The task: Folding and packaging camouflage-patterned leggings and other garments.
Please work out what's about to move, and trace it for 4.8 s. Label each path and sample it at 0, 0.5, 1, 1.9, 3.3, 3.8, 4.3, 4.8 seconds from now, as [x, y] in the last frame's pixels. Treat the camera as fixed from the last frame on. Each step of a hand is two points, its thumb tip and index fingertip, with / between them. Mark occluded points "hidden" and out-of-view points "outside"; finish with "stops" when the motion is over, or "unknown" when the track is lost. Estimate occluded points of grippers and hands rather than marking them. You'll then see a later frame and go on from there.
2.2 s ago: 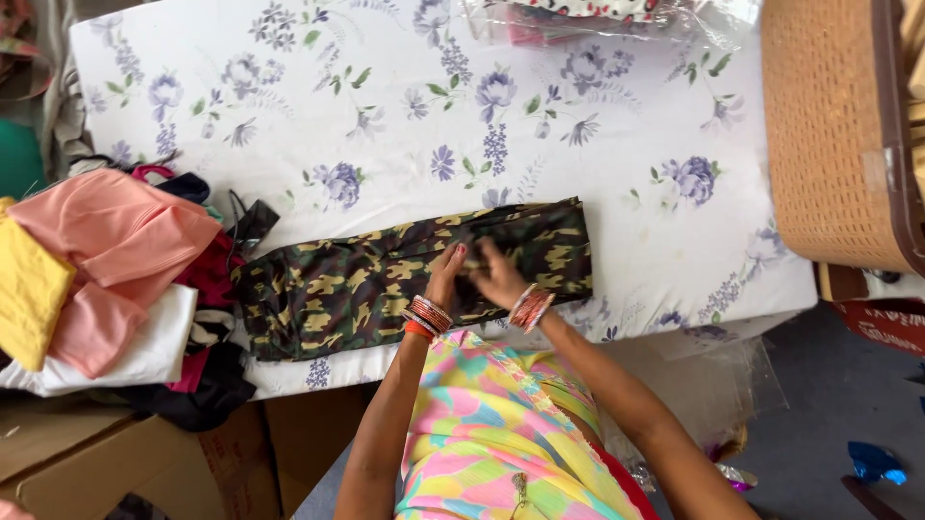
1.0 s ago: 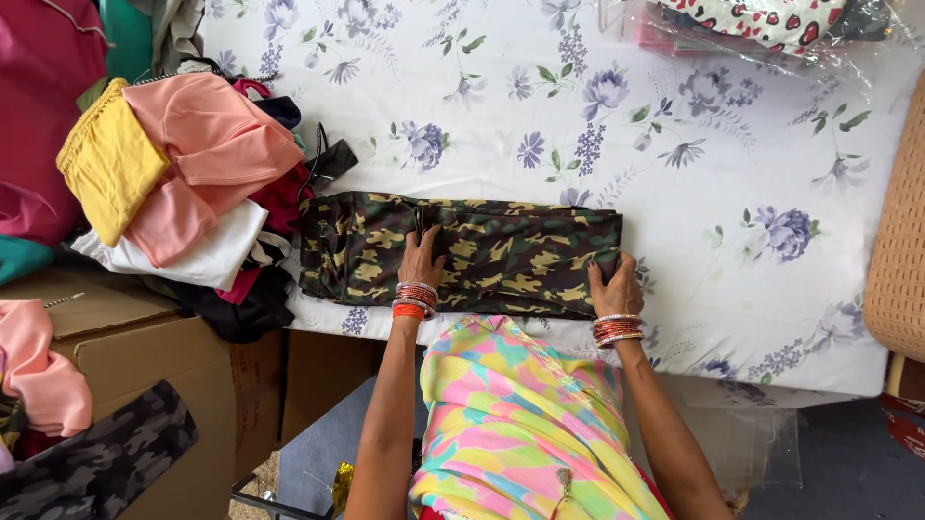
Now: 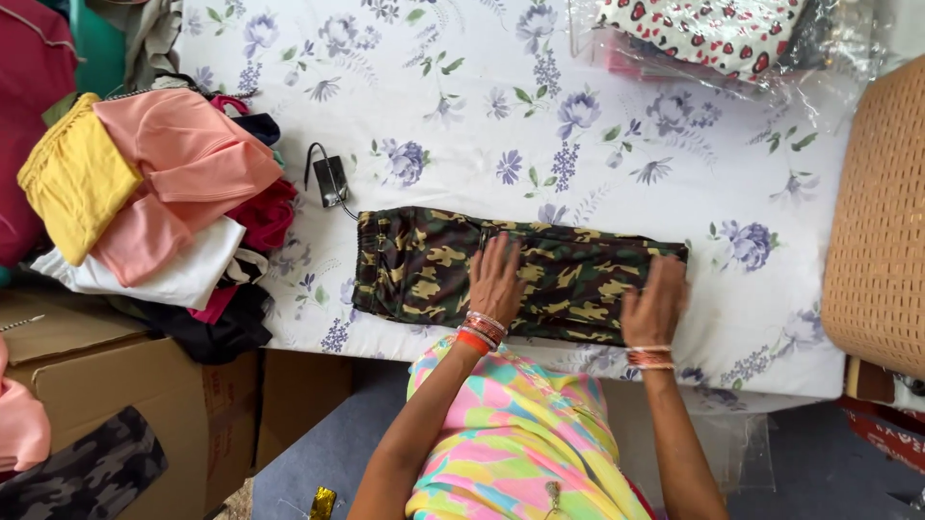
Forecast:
camouflage leggings: [520, 277] [520, 277] [516, 278] [455, 261] [441, 265] [541, 252] stops
left hand: [524, 282]/[515, 243] [542, 293]/[526, 245] [537, 284]/[529, 254] [483, 330]/[491, 321] [400, 251]/[374, 222] [484, 260]/[465, 227] [393, 220]/[365, 222] [491, 249]/[493, 230]
right hand: [633, 283]/[667, 257] [645, 271]/[689, 250] [654, 294]/[664, 287] [405, 271]/[407, 234] [486, 274]/[510, 232] [610, 248]/[627, 215] [562, 285]/[573, 254] [549, 285]/[560, 254]

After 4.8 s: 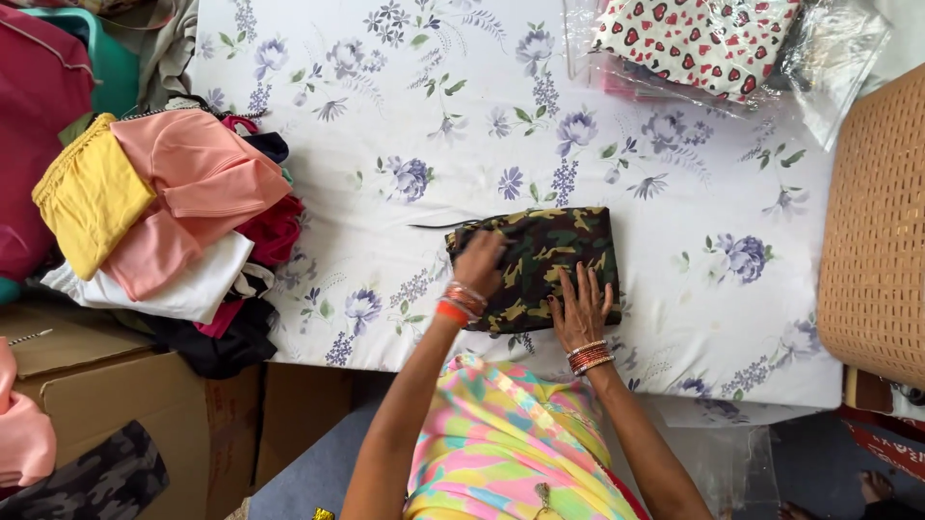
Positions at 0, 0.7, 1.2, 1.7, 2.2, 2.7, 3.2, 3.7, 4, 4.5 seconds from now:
clear plastic bag with round stickers: hidden hidden hidden hidden hidden hidden hidden [691, 483] outside [712, 419]
left hand: [494, 262]/[496, 244] [516, 272]/[509, 235] [514, 272]/[507, 237] [531, 283]/[521, 243] [528, 285]/[525, 248] [535, 289]/[533, 254] [542, 287]/[540, 253] [540, 295]/[539, 255] [528, 308]/[530, 267] [549, 326]/[559, 301]
right hand: [551, 297]/[562, 267] [548, 259]/[564, 221] [578, 263]/[588, 227] [602, 317]/[625, 280] [662, 441]/[676, 455] [627, 423]/[647, 433] [633, 434]/[648, 437] [672, 487]/[676, 478] outside [658, 329]/[660, 309]

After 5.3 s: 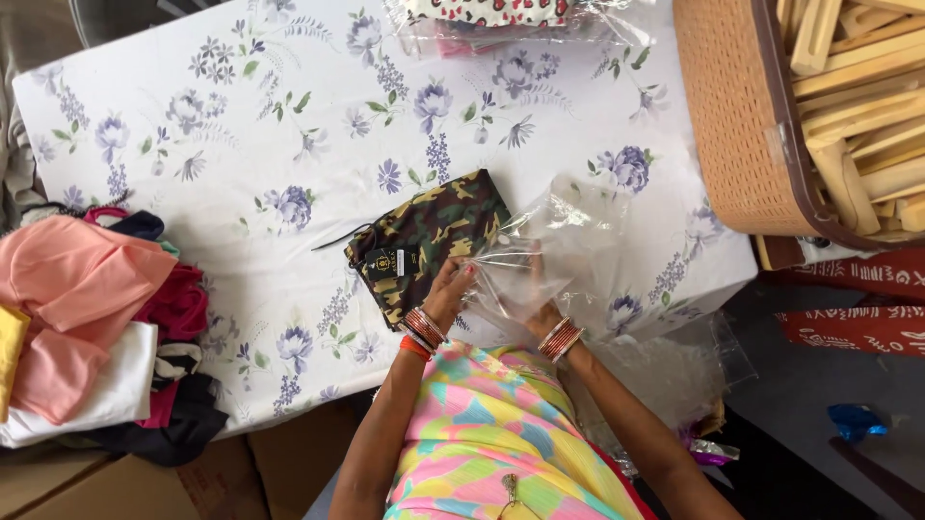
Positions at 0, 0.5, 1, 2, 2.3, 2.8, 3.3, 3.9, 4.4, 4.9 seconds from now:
camouflage leggings: [428, 246] [428, 246] [428, 246] [428, 246] [428, 246] [428, 246] [428, 246] [453, 238] [456, 241] [497, 260]
clear plastic bag with round stickers: [549, 260] [559, 285] [433, 240] [428, 261] [426, 272] [451, 264] [348, 214] [315, 206] [308, 202] [320, 211]
left hand: [468, 270]/[467, 266] [490, 335]/[502, 258] [377, 249]/[404, 244] [365, 271]/[376, 273] [363, 279]/[374, 281] [367, 286]/[380, 279] [312, 257]/[297, 250] [398, 267]/[388, 262] [358, 240]/[361, 248] [443, 302]/[434, 296]
right hand: [490, 298]/[531, 245] [493, 289]/[540, 232] [701, 359]/[761, 380] [601, 317]/[615, 325] [603, 295]/[616, 297] [596, 288]/[607, 282] [609, 314]/[616, 307] [462, 285]/[465, 282] [451, 285]/[451, 286] [509, 297]/[546, 280]

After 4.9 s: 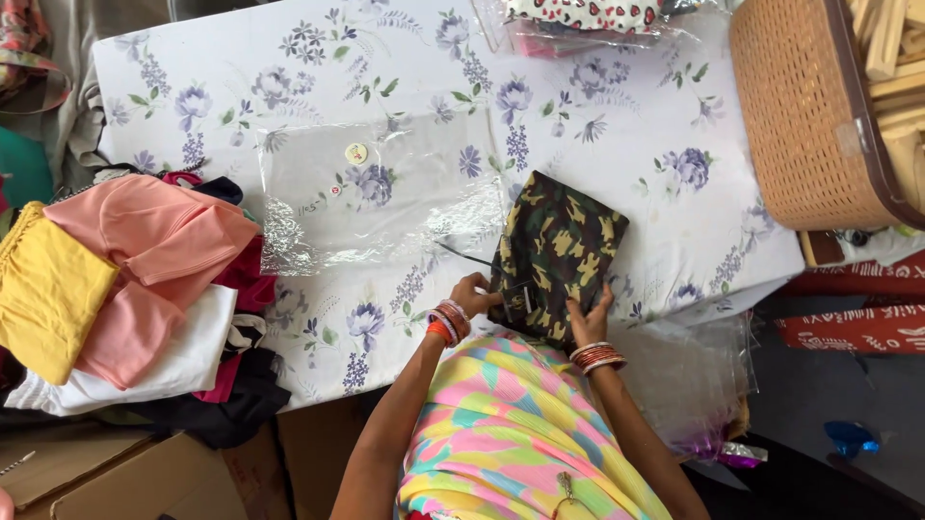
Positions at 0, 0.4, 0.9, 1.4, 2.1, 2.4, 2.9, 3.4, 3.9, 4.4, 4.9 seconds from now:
camouflage leggings: [558, 257] [569, 240] [569, 238] [588, 259] [588, 254] [589, 256] [586, 254] [584, 256] [602, 255] [596, 244] [588, 266]
clear plastic bag with round stickers: [384, 195] [384, 195] [380, 185] [388, 192] [390, 193] [387, 195] [394, 194] [292, 237] [395, 255] [390, 248] [291, 112]
left hand: [502, 296]/[489, 291] [550, 301]/[538, 283] [487, 218]/[479, 182] [481, 246]/[470, 216] [425, 257]/[381, 246] [430, 251]/[385, 234] [422, 257]/[436, 246] [415, 142]/[386, 115] [502, 252]/[512, 218] [470, 250]/[468, 237] [221, 52]/[221, 62]
right hand: [569, 295]/[604, 280] [532, 278]/[560, 267] [555, 284]/[570, 264] [595, 308]/[604, 286] [589, 304]/[600, 282] [586, 305]/[597, 283] [587, 302]/[597, 280] [586, 305]/[596, 282] [618, 301]/[622, 276] [619, 273]/[615, 246] [611, 287]/[607, 259]

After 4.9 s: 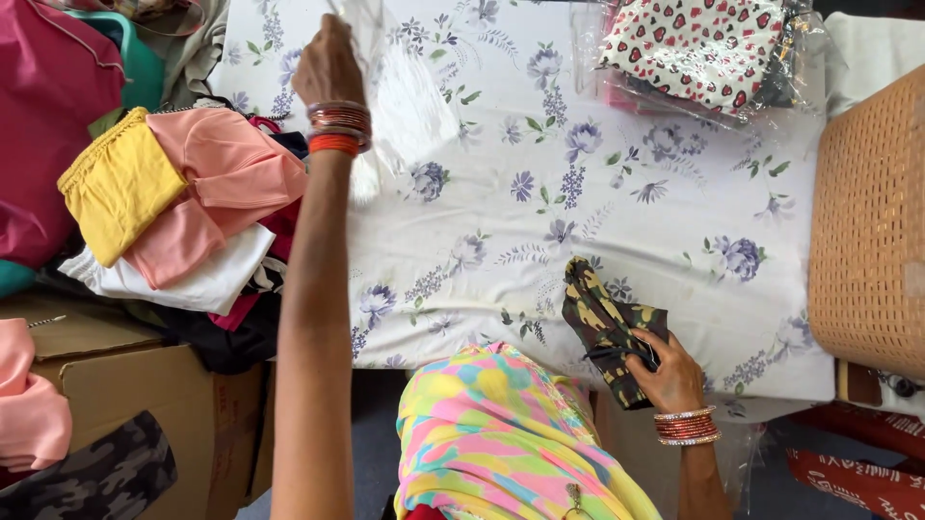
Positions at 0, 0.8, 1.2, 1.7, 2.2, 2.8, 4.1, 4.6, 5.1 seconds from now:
camouflage leggings: [614, 329] [630, 323] [577, 252] [559, 280] [591, 259] [542, 285] [542, 300] [496, 245] [511, 267]
clear plastic bag with round stickers: [387, 101] [444, 206] [434, 206] [418, 200] [426, 201] [434, 191] [462, 183] [470, 208] [478, 222]
left hand: [349, 32]/[346, 40] [525, 263]/[521, 245] [493, 286]/[512, 262] [482, 277]/[503, 253] [503, 281]/[534, 252] [492, 250]/[495, 249] [529, 280]/[553, 264] [521, 289]/[553, 268] [532, 299]/[556, 273]
right hand: [631, 358]/[635, 330] [645, 351]/[646, 325] [609, 292]/[599, 266] [604, 331]/[591, 312] [630, 305]/[617, 279] [589, 337]/[573, 317] [584, 339]/[573, 320] [518, 294]/[517, 283] [548, 312]/[548, 282]

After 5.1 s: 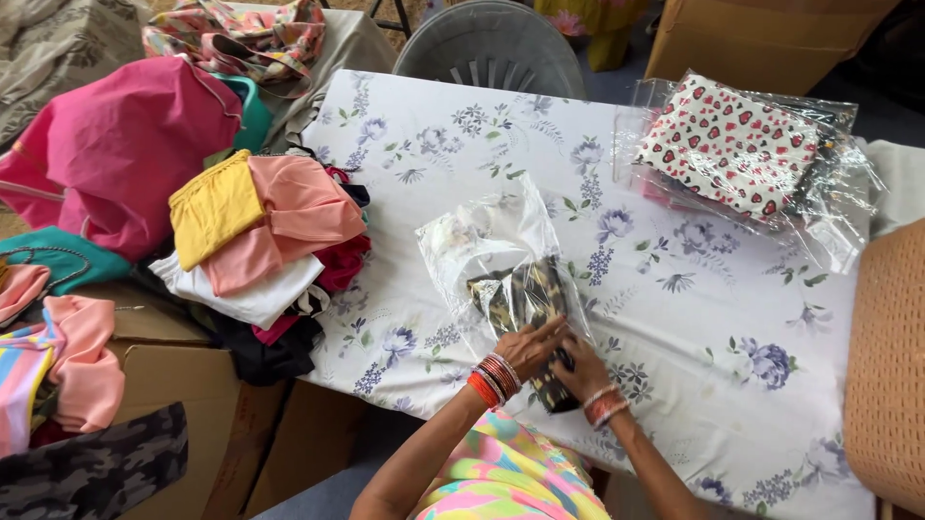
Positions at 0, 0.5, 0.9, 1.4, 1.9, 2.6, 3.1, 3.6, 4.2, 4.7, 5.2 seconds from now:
camouflage leggings: [525, 315] [515, 277] [505, 262] [527, 265] [516, 260] [510, 256] [512, 270] [516, 254] [536, 268] [541, 263] [533, 283]
clear plastic bag with round stickers: [499, 267] [503, 277] [503, 272] [522, 263] [511, 261] [510, 264] [510, 270] [519, 260] [534, 280] [540, 266] [532, 286]
left hand: [540, 346]/[565, 325] [548, 360]/[583, 345] [557, 351]/[579, 335] [558, 363]/[583, 339] [567, 371]/[594, 357] [502, 334]/[487, 306] [497, 354]/[491, 342] [465, 320]/[467, 304] [461, 328]/[462, 325] [458, 310]/[459, 306] [449, 296]/[434, 293]
right hand: [554, 364]/[559, 335] [533, 336]/[542, 296] [534, 289]/[541, 265] [570, 290]/[577, 268] [511, 338]/[507, 313] [530, 311]/[540, 291] [663, 356]/[663, 350] [589, 339]/[591, 340] [577, 368]/[582, 358] [596, 357]/[601, 353] [545, 387]/[547, 391]

